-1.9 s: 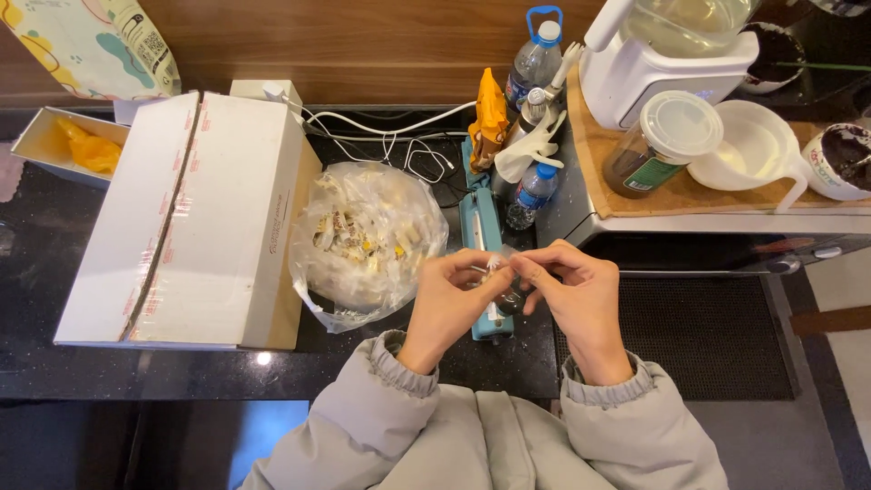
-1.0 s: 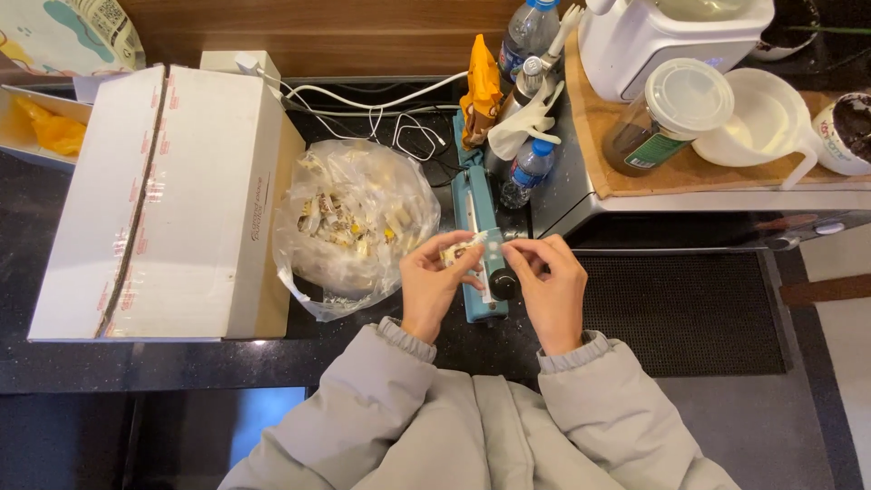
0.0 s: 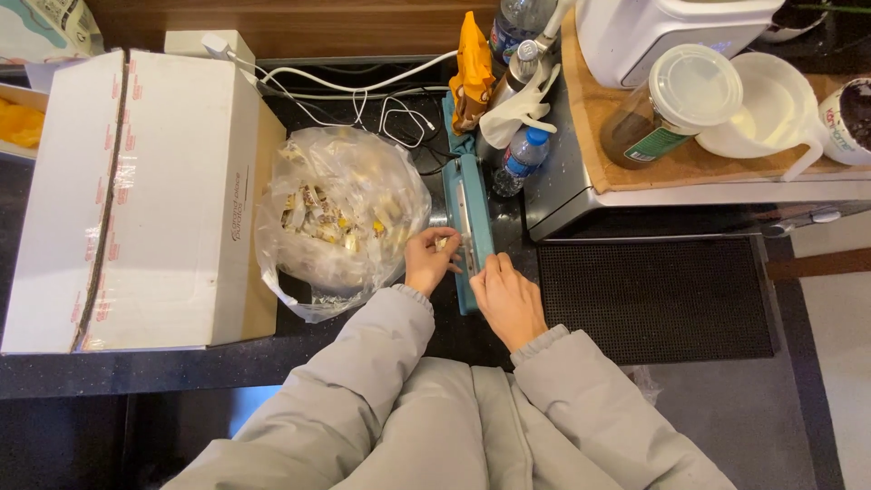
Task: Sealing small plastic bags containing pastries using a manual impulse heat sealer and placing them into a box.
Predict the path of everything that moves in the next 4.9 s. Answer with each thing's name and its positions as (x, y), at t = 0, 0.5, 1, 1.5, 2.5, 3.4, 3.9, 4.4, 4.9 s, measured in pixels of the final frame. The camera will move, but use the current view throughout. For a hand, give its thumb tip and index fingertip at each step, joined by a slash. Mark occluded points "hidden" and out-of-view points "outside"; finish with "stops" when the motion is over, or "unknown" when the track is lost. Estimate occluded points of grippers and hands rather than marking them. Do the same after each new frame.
small daisy-print pastry packet: (450, 244) (451, 242) (451, 241) (451, 242) (455, 244) (450, 240) (445, 237) (476, 221) (564, 236)
left hand: (458, 235)/(456, 233) (460, 237)/(457, 234) (459, 237)/(456, 235) (459, 237)/(456, 235) (449, 230)/(443, 233) (458, 236)/(454, 227) (450, 236)/(447, 225) (466, 227)/(460, 200) (569, 255)/(563, 223)
right hand: (486, 272)/(489, 278) (484, 278)/(489, 278) (483, 279)/(487, 279) (483, 281)/(486, 281) (481, 280)/(485, 283) (480, 280)/(485, 280) (485, 270)/(491, 272) (543, 220)/(516, 219) (602, 243)/(600, 230)

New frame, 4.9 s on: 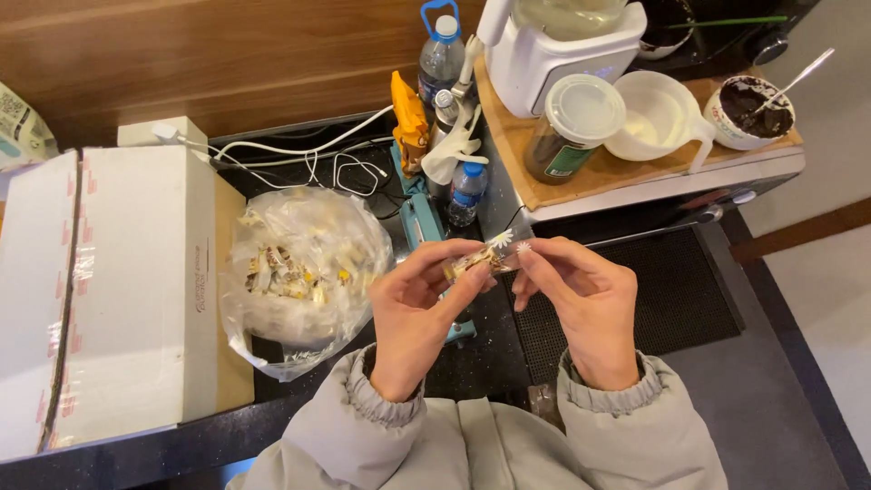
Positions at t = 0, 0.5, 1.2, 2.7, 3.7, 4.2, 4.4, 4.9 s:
teal impulse heat sealer: (426, 238) (426, 262) stops
small daisy-print pastry packet: (485, 256) (380, 272) (418, 277) stops
left hand: (489, 272)/(479, 245) (388, 273)/(374, 262) (421, 276)/(414, 268) stops
right hand: (520, 257)/(516, 246) (444, 296)/(455, 296) (445, 304)/(451, 305) stops

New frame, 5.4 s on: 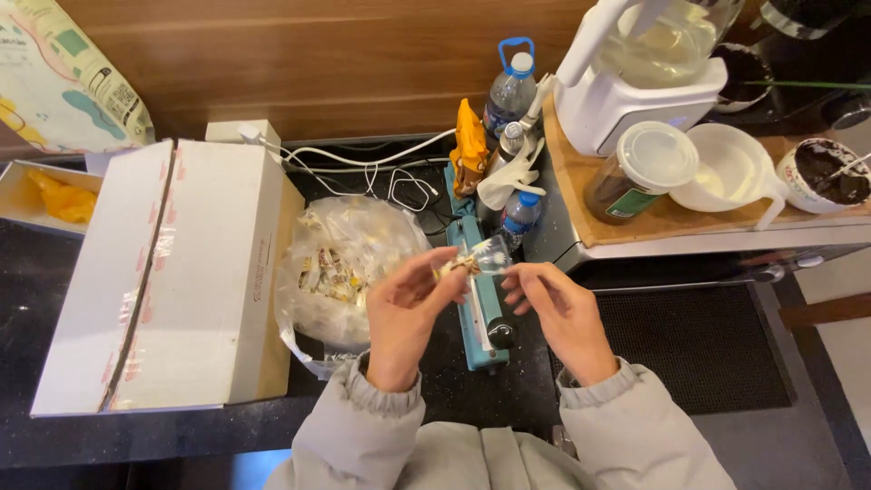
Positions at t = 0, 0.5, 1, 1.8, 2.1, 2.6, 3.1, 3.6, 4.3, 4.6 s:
small daisy-print pastry packet: (472, 261) (583, 296) (648, 332) (654, 342) (640, 336) (639, 335) (650, 341) (667, 341) (701, 396) (644, 440)
left hand: (470, 277)/(455, 248) (574, 322)/(567, 278) (640, 374)/(632, 327) (643, 384)/(643, 407) (653, 387)/(648, 413) (648, 377)/(647, 381) (659, 392)/(654, 403) (662, 416)/(655, 393) (659, 423)/(660, 410) (624, 416)/(630, 398)
right hand: (524, 276)/(506, 276) (630, 299)/(617, 283) (722, 292)/(657, 296) (714, 298)/(670, 308) (698, 311)/(637, 295) (674, 314)/(642, 309) (701, 310)/(658, 308) (721, 303)/(688, 315) (747, 390)/(744, 384) (664, 446)/(670, 446)

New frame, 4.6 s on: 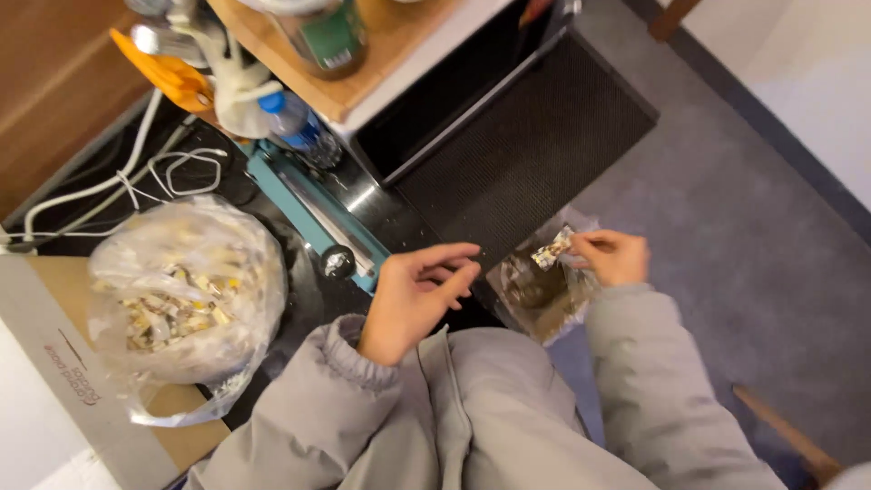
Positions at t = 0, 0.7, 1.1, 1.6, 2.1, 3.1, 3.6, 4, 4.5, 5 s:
small daisy-print pastry packet: hidden hidden hidden hidden (131, 346) (194, 278) (249, 306) (261, 312) (271, 299) (276, 312)
left hand: (473, 274)/(476, 250) (366, 269)/(371, 258) (205, 312)/(214, 308) (215, 281)/(184, 289) (152, 332)/(129, 325) (201, 288)/(168, 274) (250, 295)/(212, 275) (245, 293)/(229, 284) (254, 289)/(237, 278) (264, 288)/(249, 276)
right hand: (568, 243)/(574, 239) (551, 214)/(554, 209) (474, 115)/(461, 129) (205, 201)/(208, 231) (212, 252)/(211, 272) (205, 282)/(188, 257) (218, 268)/(209, 259) (251, 276)/(247, 270) (263, 262)/(263, 257) (262, 272)/(256, 260)

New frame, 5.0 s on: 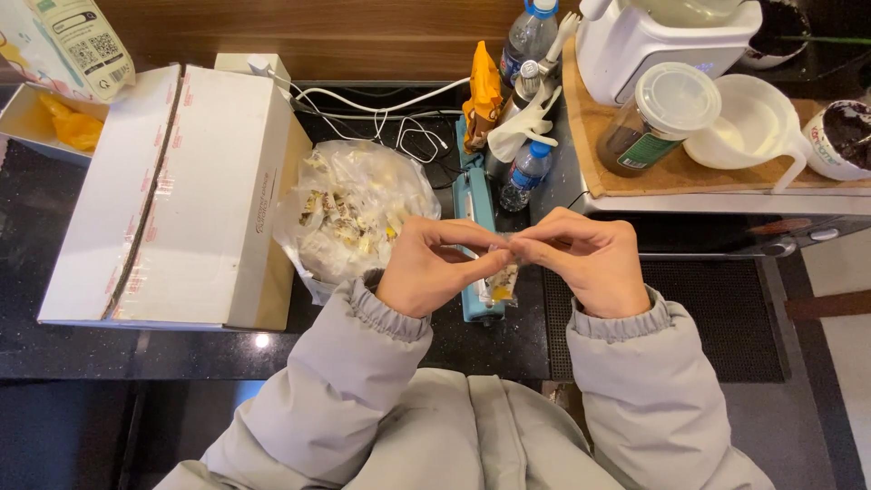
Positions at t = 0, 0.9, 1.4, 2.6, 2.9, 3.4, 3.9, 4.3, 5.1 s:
small daisy-print pastry packet: (499, 276) (476, 235) (439, 247) (460, 257) stops
left hand: (511, 256)/(510, 242) (500, 233)/(482, 217) (447, 243)/(432, 229) (470, 255)/(459, 247) (471, 256)/(460, 247) (471, 256)/(460, 247) (472, 255)/(460, 247) (460, 244)/(457, 245) (462, 247)/(459, 242)
right hand: (513, 245)/(518, 235) (506, 211)/(498, 213) (490, 264)/(503, 265) (486, 292)/(494, 281) (486, 293)/(493, 285) stops

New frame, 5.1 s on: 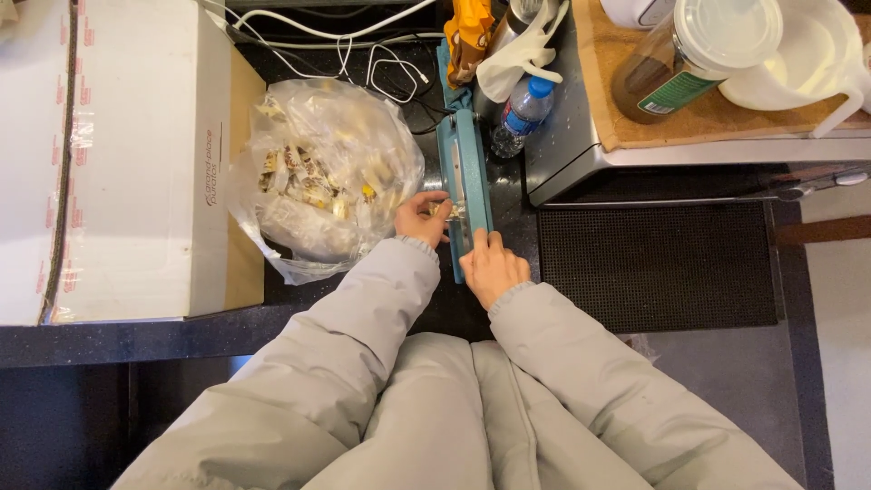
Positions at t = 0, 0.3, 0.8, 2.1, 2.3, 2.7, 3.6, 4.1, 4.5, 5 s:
small daisy-print pastry packet: (446, 210) (446, 210) (423, 166) (596, 372) (557, 373) hidden hidden hidden hidden hidden
small daisy-print pastry packet: hidden hidden hidden hidden hidden hidden hidden (268, 208) (409, 185) (506, 193)
left hand: (449, 203)/(445, 197) (453, 208)/(448, 198) (424, 167)/(413, 147) (633, 335)/(644, 323) (626, 336)/(638, 327) (483, 219)/(489, 218) (303, 202)/(310, 168) (280, 203)/(262, 197) (428, 193)/(393, 178) (520, 220)/(493, 176)
right hand: (476, 255)/(482, 248) (475, 254)/(482, 248) (484, 228)/(498, 222) (611, 378)/(610, 376) (570, 380)/(570, 376) (711, 270)/(679, 278) (506, 210)/(492, 227) (463, 213)/(460, 240) (430, 196)/(432, 160) (511, 187)/(530, 162)

